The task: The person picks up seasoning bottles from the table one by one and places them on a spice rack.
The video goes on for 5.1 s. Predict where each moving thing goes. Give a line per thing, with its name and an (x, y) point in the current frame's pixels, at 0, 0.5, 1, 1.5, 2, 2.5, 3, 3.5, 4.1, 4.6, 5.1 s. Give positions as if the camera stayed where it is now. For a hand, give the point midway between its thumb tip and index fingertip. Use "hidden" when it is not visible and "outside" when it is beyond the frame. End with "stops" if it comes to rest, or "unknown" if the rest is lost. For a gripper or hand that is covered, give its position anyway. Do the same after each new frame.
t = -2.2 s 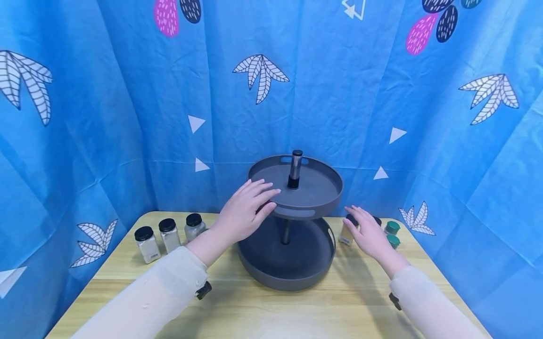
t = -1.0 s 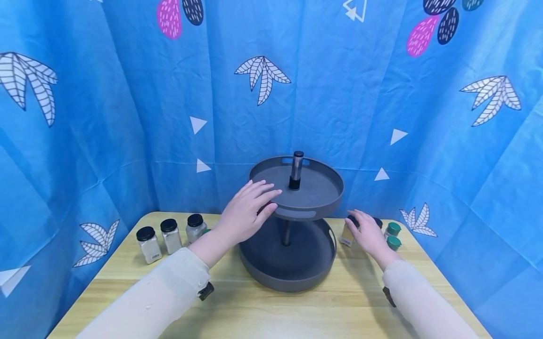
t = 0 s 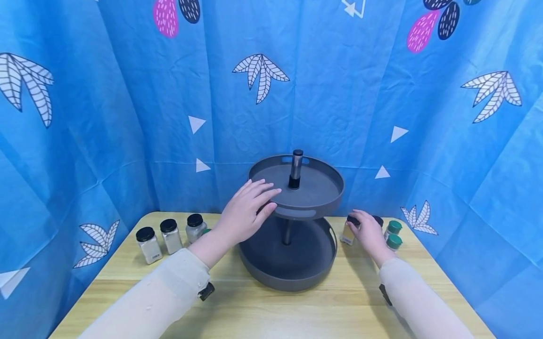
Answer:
yellow spice jar with black lid: (349, 231) (348, 231) (349, 232) (349, 233) (350, 234) (352, 229) (356, 221) (358, 210) (361, 197) (364, 187) (362, 175)
right hand: (347, 219) (346, 219) (346, 220) (346, 221) (347, 221) (350, 214) (354, 205) (356, 193) (358, 178) (362, 167) (358, 154)

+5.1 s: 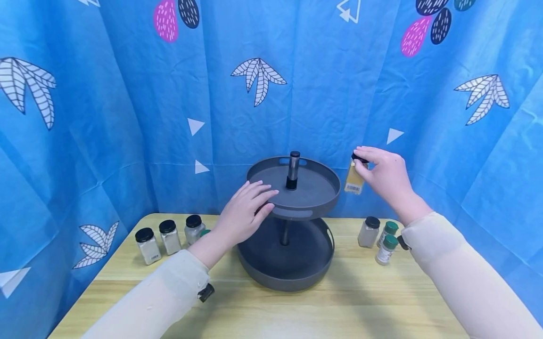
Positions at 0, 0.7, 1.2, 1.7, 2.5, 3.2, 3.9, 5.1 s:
yellow spice jar with black lid: (356, 175) (345, 162) (334, 162) (327, 164) (324, 168) stops
right hand: (353, 155) (341, 141) (330, 141) (322, 143) (317, 150) (317, 152) stops

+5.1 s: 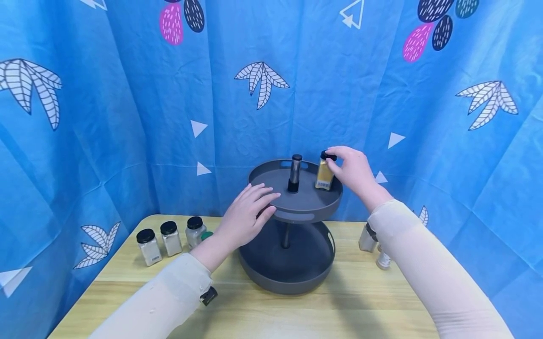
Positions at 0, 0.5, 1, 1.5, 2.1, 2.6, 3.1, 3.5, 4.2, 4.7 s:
right hand: (323, 156) (328, 159) (337, 166) (338, 176) (343, 185) (348, 193) (356, 203) (359, 209) (369, 215) (375, 221)

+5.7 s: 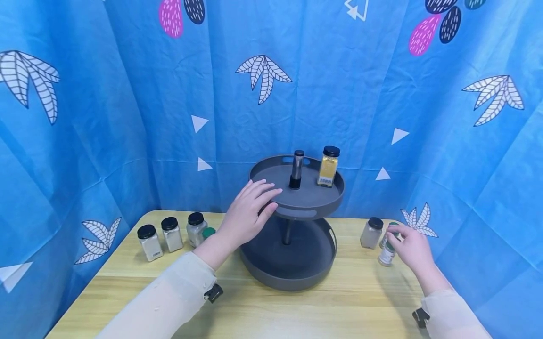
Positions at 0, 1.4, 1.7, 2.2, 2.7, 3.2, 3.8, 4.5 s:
small white-labelled bottle with green cap: (388, 252) (387, 253) (387, 252) (386, 253) (386, 254) (387, 250) (386, 240) (384, 224)
right hand: (385, 232) (386, 242) (386, 242) (386, 241) (387, 240) (387, 235) (387, 225) (386, 208)

